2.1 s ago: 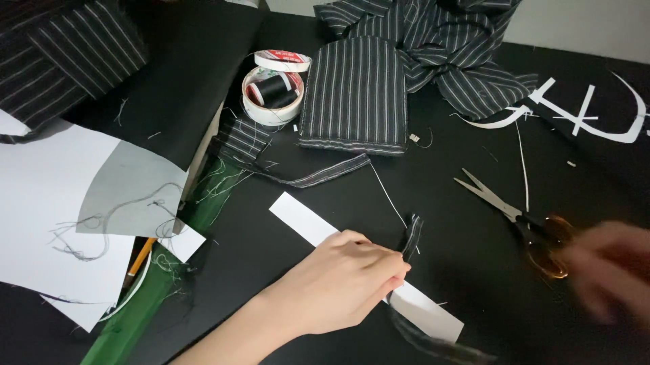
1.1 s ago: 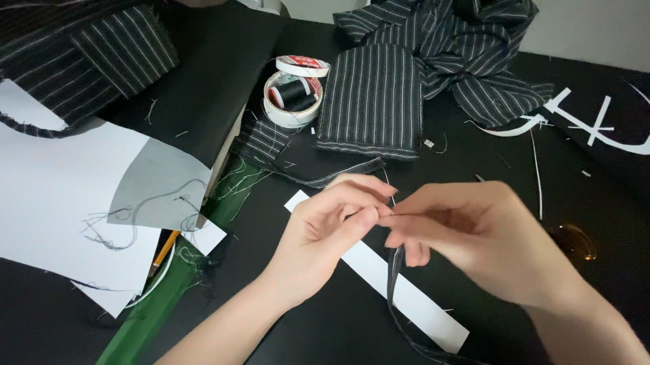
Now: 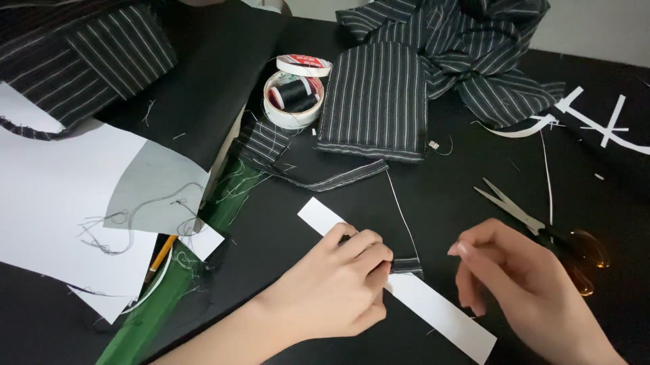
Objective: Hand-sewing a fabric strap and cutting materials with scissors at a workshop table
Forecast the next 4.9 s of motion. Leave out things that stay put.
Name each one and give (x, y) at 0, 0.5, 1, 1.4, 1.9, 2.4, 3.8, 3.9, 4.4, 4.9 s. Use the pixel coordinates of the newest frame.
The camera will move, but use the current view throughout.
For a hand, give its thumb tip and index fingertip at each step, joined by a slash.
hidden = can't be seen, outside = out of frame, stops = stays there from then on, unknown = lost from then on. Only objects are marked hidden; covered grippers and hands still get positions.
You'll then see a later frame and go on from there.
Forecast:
narrow dark pinstriped fabric strap: (398, 266) (342, 248) hidden hidden hidden (370, 264) (438, 327) (438, 328) (448, 330) (444, 334)
threaded sewing needle: hidden hidden hidden hidden hidden hidden hidden (411, 293) (399, 279) (402, 281)
left hand: (379, 288)/(371, 275) (401, 275)/(414, 289) (398, 282)/(419, 267) (418, 274)/(385, 283) (392, 294)/(419, 284) (415, 301)/(413, 302) (397, 288)/(425, 297) (409, 285)/(427, 295) (424, 291)/(432, 279) (434, 299)/(428, 283)
right hand: (464, 252)/(448, 259) (463, 241)/(452, 246) (475, 241)/(458, 243) (483, 223)/(469, 234) (485, 234)/(468, 240) (503, 273)/(487, 272) (427, 302)/(420, 298) (426, 300)/(421, 300) (437, 290)/(431, 293) (432, 296)/(437, 294)

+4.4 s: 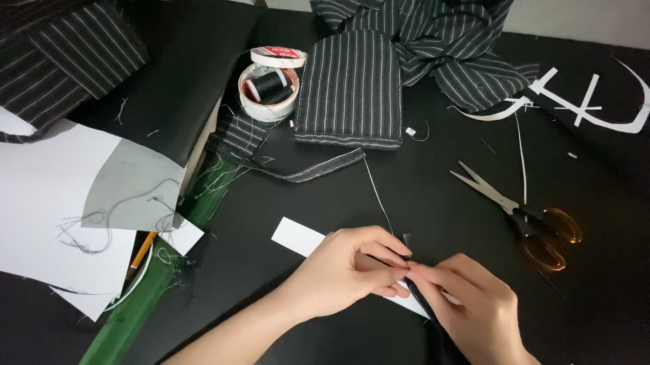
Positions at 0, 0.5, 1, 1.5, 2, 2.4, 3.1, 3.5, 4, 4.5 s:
narrow dark pinstriped fabric strap: (426, 306) (422, 310) (415, 311) (417, 311) (412, 311) (398, 315) (396, 316) (399, 316) (399, 315) (426, 311)
threaded sewing needle: (381, 261) (381, 262) (410, 263) (410, 257) hidden hidden hidden hidden hidden hidden
left hand: (402, 270)/(411, 259) (411, 277)/(406, 263) (403, 265)/(406, 261) (402, 267)/(402, 252) (377, 275)/(379, 259) (367, 275)/(379, 268) (357, 269)/(368, 263) (361, 271)/(381, 268) (366, 271)/(377, 268) (371, 283)/(380, 272)
right hand: (417, 270)/(411, 273) (412, 275)/(417, 273) (412, 281)/(406, 269) (417, 264)/(414, 273) (432, 264)/(438, 274) (434, 268)/(441, 277) (439, 270)/(445, 280) (444, 265)/(449, 273) (502, 237)/(506, 240) (528, 207)/(535, 213)

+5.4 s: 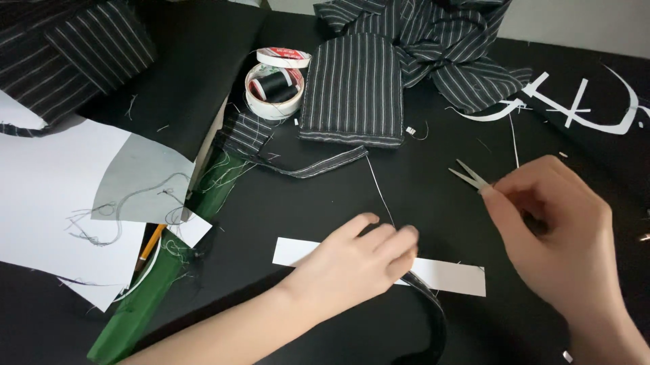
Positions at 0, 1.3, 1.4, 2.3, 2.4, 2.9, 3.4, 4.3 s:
narrow dark pinstriped fabric strap: (433, 300) (410, 271) (409, 271) (398, 273) (398, 273) (397, 268) (404, 263) (427, 264)
left hand: (382, 248)/(414, 247) (383, 264)/(368, 261) (382, 261)/(364, 268) (390, 272)/(396, 277) (392, 275)/(394, 281) (391, 264)/(391, 267) (394, 270)/(399, 274) (397, 261)/(398, 270)
right hand: (489, 193)/(491, 205) (420, 291)/(412, 294) (412, 296)/(408, 299) (404, 285)/(413, 299) (402, 284)/(409, 297) (405, 276)/(400, 283) (401, 276)/(395, 273) (408, 268)/(399, 265)

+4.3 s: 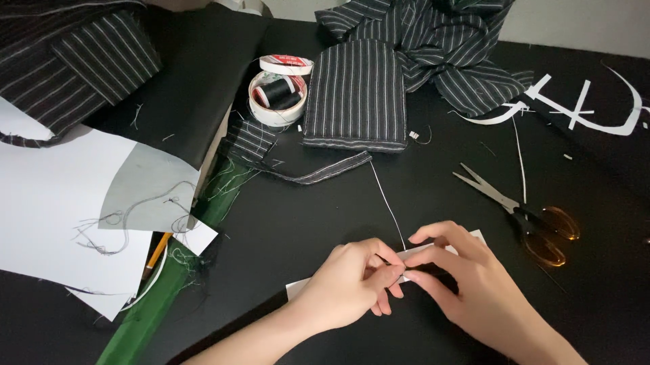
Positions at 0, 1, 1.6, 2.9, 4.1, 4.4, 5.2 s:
narrow dark pinstriped fabric strap: (432, 270) (440, 267) (439, 261) (431, 293) (438, 297) (444, 298) (447, 286)
left hand: (402, 267)/(403, 277) (381, 264)/(378, 263) (344, 257)/(371, 260) (377, 276)/(358, 275) (389, 299)/(375, 269) (391, 305)/(374, 271) (394, 306)/(372, 275)
right hand: (413, 274)/(404, 271) (454, 251)/(456, 255) (461, 255)/(461, 259) (456, 263)/(458, 267) (459, 261)/(461, 264) (471, 251)/(475, 254) (532, 220)/(535, 223)

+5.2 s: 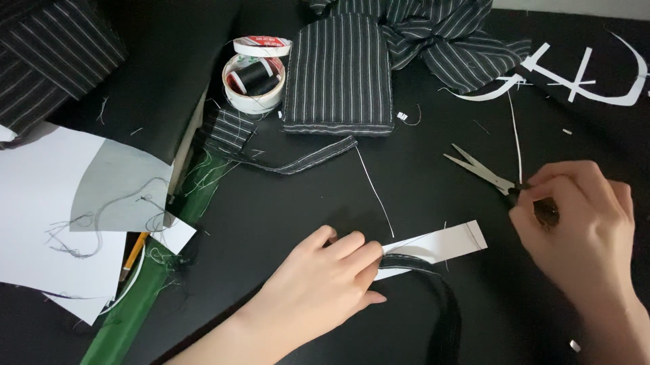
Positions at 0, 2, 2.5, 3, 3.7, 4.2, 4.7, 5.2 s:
narrow dark pinstriped fabric strap: (437, 276) (416, 278) (415, 280) (415, 281) (417, 281) (425, 283) (403, 308) (408, 304)
amber-handled scissors: (512, 190) hidden (466, 310) (463, 309) (465, 308) (503, 287) (543, 161) (541, 151)
left hand: (382, 299)/(357, 268) (373, 309)/(382, 269) (372, 310)/(382, 268) (371, 310)/(383, 268) (371, 308)/(382, 269) (370, 307)/(382, 268) (359, 284)/(378, 249) (366, 287)/(356, 266)

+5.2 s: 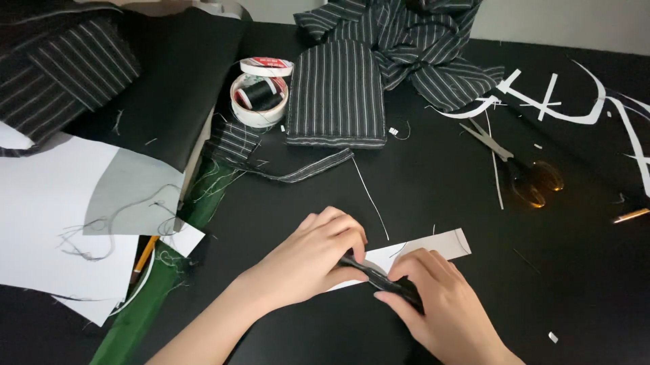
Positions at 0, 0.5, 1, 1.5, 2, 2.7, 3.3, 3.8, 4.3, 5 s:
narrow dark pinstriped fabric strap: (404, 293) (435, 288) (417, 299) (418, 305) outside stops
long white rectangular paper strip: (374, 265) (361, 288) (369, 306) stops
left hand: (366, 280)/(356, 262) (386, 283)/(384, 280) (363, 267)/(366, 274) (360, 263)/(363, 253) (603, 218)/(617, 209) (347, 37)/(366, 25) outside outside (298, 42)/(316, 37) outside
right hand: (381, 295)/(395, 283) (412, 286)/(411, 299) (507, 278)/(503, 265) (532, 244)/(532, 240) (602, 158)/(584, 168) (399, 196)/(391, 183) (421, 217)/(402, 225) (432, 283)/(436, 298) (357, 225)/(344, 179) (367, 268)/(362, 282)

